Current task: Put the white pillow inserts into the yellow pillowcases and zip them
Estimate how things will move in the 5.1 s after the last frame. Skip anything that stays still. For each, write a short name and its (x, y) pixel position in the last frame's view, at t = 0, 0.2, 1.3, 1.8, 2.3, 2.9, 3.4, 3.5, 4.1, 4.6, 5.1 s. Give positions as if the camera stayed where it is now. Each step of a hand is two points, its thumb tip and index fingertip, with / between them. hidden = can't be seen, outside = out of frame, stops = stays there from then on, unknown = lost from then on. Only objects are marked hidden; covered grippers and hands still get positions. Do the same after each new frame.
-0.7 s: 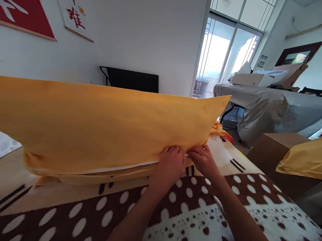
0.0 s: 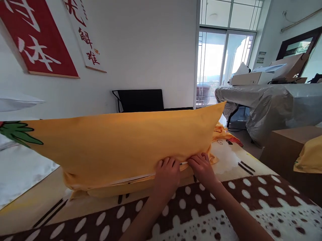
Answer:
pillow in yellow rabbit pillowcase: (138, 149) (139, 149) (139, 146) (140, 146) (141, 146) (140, 147) (141, 146) (141, 146) (145, 146) stops
left hand: (178, 166)/(179, 167) (175, 165)/(177, 164) (167, 163)/(169, 165) (164, 163)/(166, 166) (163, 164)/(165, 167) (160, 164)/(163, 166) (159, 166)/(161, 167) (158, 166)/(159, 168) (138, 176)/(140, 175) (134, 178)/(138, 178) (130, 177)/(132, 179)
right hand: (190, 162)/(188, 163) (188, 163)/(185, 163) (172, 160)/(169, 160) (173, 160)/(170, 160) (169, 162)/(166, 162) (169, 163)/(166, 163) (170, 161)/(168, 163) (171, 160)/(169, 163) (169, 164)/(166, 164) (142, 168)/(139, 172) (140, 169)/(139, 172)

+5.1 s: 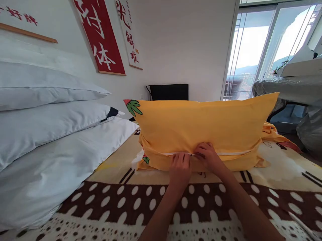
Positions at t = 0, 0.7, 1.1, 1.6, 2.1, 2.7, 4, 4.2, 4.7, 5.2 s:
left hand: (188, 158)/(189, 160) (176, 153)/(177, 154) (171, 153)/(172, 156) (166, 153)/(170, 154) (166, 152)/(168, 153) (156, 152)/(157, 154) (148, 152)/(149, 154) (149, 151)/(150, 154) (147, 152)/(148, 155) (145, 151)/(145, 151)
right hand: (196, 153)/(194, 156) (194, 154)/(191, 153) (193, 152)/(190, 153) (173, 152)/(170, 153) (172, 151)/(172, 152) (176, 153)/(164, 148) (176, 153)/(164, 150) (176, 154)/(164, 150) (175, 155)/(164, 152) (176, 155)/(165, 153)

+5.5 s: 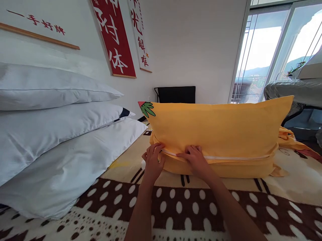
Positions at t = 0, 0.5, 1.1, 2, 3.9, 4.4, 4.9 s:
pillow in yellow rabbit pillowcase: (213, 138) (213, 139) (213, 139) (208, 140) (192, 138) (227, 190) (226, 184)
left hand: (160, 156)/(165, 148) (162, 155)/(163, 154) (160, 156)/(162, 152) (159, 151)/(161, 156) unknown
right hand: (186, 157)/(176, 155) (186, 157)/(182, 158) (186, 157)/(182, 158) (191, 154)/(191, 157) outside outside (236, 148)/(228, 146)

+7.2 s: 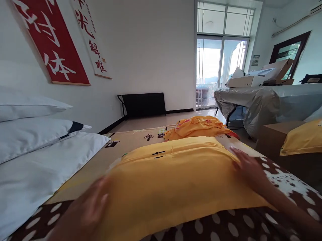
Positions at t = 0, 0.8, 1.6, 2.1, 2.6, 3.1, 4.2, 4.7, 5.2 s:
pillow in yellow rabbit pillowcase: (174, 184) (173, 174) (174, 176) (173, 174) (173, 173) (173, 167) (164, 162) (162, 167) (160, 173)
left hand: (107, 197)/(107, 175) (135, 180)/(138, 165) unknown
right hand: (233, 163)/(229, 151) (217, 162)/(213, 152) (218, 162)/(214, 152) (218, 162)/(214, 152) (218, 160)/(214, 151) (172, 147)/(170, 144) (232, 120)/(226, 127) (255, 105)/(254, 113) (256, 101)/(258, 100)

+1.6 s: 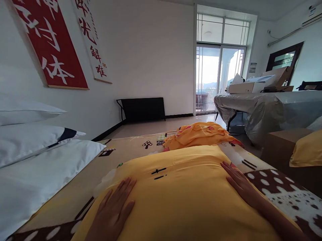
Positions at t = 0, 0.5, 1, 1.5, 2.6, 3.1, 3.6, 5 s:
pillow in yellow rabbit pillowcase: (176, 194) (176, 194) (175, 193) (175, 183) (165, 178) (163, 186) (163, 202) (166, 211)
right hand: (227, 178)/(221, 165) (227, 178)/(221, 165) (227, 175)/(221, 163) (174, 160)/(172, 156) (242, 129)/(234, 136) (269, 114)/(267, 122) (270, 110)/(271, 108) (239, 127)/(252, 141)

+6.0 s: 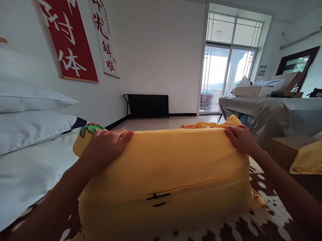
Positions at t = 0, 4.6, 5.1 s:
pillow in yellow rabbit pillowcase: (166, 179) (175, 185) (177, 187)
left hand: (138, 133)/(134, 138) (137, 162)/(141, 153) unknown
right hand: (223, 131)/(219, 132) (212, 153)/(210, 140) (201, 145)/(202, 146)

